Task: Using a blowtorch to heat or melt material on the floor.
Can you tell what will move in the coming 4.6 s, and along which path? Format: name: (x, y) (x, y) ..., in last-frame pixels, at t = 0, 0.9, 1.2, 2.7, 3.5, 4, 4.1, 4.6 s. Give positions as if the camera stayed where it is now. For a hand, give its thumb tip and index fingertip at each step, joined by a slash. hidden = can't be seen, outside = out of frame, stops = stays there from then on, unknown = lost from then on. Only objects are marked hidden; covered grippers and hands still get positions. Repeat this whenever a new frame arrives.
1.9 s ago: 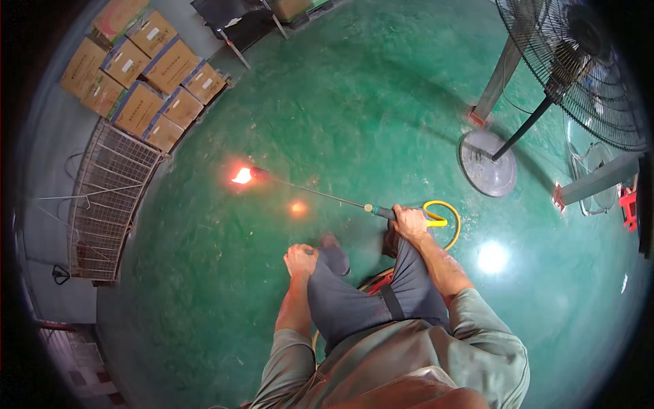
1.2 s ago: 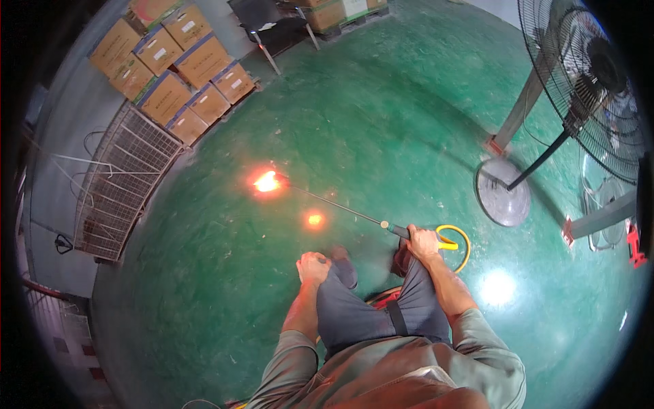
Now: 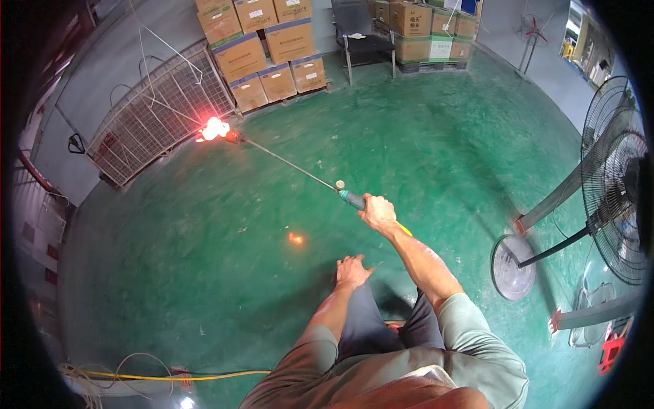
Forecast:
long gas blowtorch with teal handle: (312, 176) (316, 133) (358, 132) (411, 176) (419, 175) (470, 146) (465, 147) (464, 128)
yellow gas hose: (405, 230) (372, 244) (329, 242) (307, 171) (350, 266) (384, 256) (391, 258) (421, 219)
left hand: (372, 270)/(360, 256) (377, 243)/(369, 236) (309, 224)/(305, 217) (256, 83)/(249, 66) (361, 266)/(339, 249) (393, 256)/(379, 245) (397, 259)/(391, 249) (397, 233)/(402, 218)
right hand: (360, 213)/(363, 203) (348, 199)/(361, 191) (356, 187)/(364, 195) (402, 196)/(403, 201) (403, 211)/(404, 215) (441, 200)/(444, 203) (445, 200)/(448, 202) (449, 191)/(452, 191)

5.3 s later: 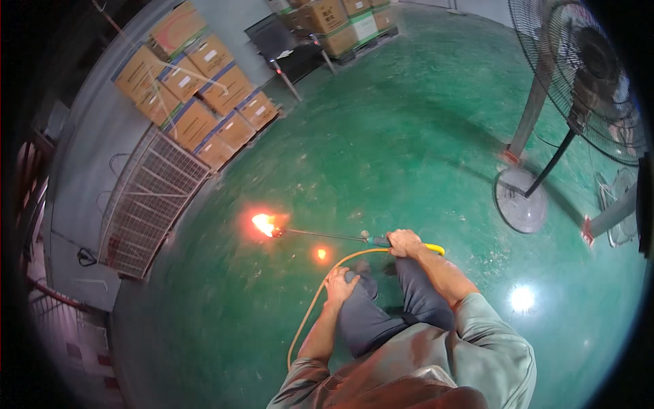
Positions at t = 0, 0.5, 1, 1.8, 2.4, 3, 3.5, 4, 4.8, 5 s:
long gas blowtorch with teal handle: (339, 237) (346, 224) (346, 230) (347, 240) (355, 233) (356, 232) (356, 231) (359, 231) stops
left hand: (358, 277)/(347, 269) (359, 269)/(349, 267) (351, 233)/(357, 238) (363, 234)/(370, 239) (362, 268)/(350, 266) (356, 268)/(346, 268) stops
right hand: (389, 251)/(391, 240) (395, 257)/(401, 246) (400, 266)/(405, 253) (402, 265)/(408, 257) (404, 262)/(411, 254) (408, 260)/(414, 252) stops

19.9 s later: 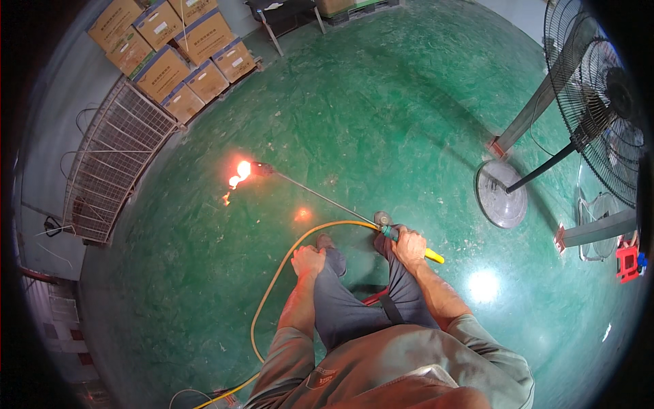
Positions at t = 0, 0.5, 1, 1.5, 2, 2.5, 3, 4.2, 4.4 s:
long gas blowtorch with teal handle: (337, 203) (338, 204) (337, 206) (311, 186) (336, 207) (326, 209) (325, 208) (318, 204) (321, 202)
right hand: (394, 238)/(400, 232) (394, 238)/(400, 233) (394, 237)/(403, 231) (369, 201)/(378, 194) (394, 227)/(405, 217) (396, 227)/(403, 220) (395, 227)/(402, 220) stops

